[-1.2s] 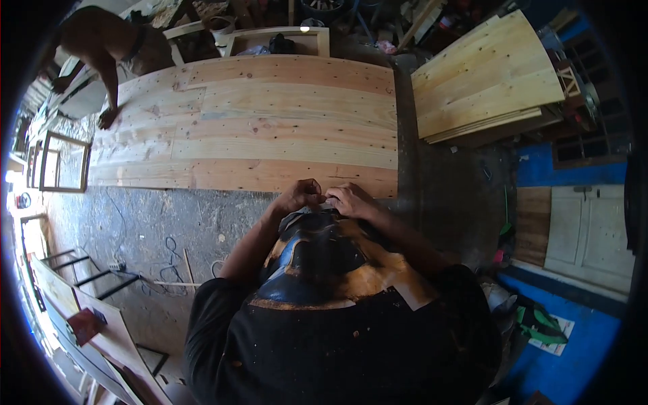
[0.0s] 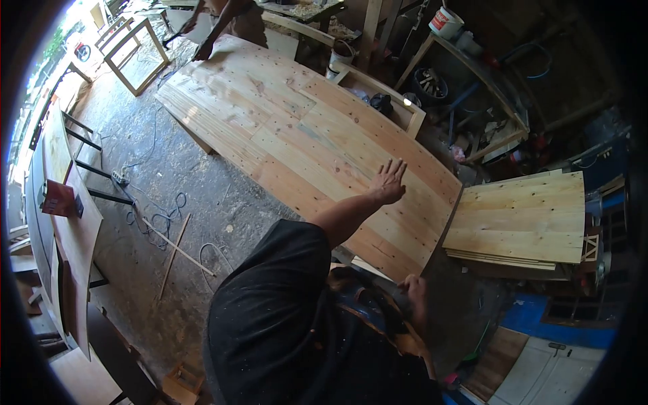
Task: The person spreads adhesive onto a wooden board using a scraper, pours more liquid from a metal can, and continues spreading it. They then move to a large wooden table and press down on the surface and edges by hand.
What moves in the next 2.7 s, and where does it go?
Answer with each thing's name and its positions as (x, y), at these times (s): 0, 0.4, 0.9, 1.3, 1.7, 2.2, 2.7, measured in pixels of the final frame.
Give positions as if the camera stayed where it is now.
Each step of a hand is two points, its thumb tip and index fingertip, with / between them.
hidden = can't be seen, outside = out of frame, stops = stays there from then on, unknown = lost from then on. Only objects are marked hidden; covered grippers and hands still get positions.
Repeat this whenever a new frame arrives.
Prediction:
left hand: (405, 190)/(403, 165) (383, 193)/(383, 173) (390, 203)/(382, 181) (431, 248)/(423, 230) (443, 253)/(436, 239) (437, 241)/(436, 217) (442, 235)/(436, 217)
right hand: (410, 275)/(404, 286) (406, 295)/(400, 297) (449, 283)/(446, 282) (472, 295)/(470, 297) (473, 288)/(471, 289) (460, 335)/(460, 333) (482, 289)/(478, 292)

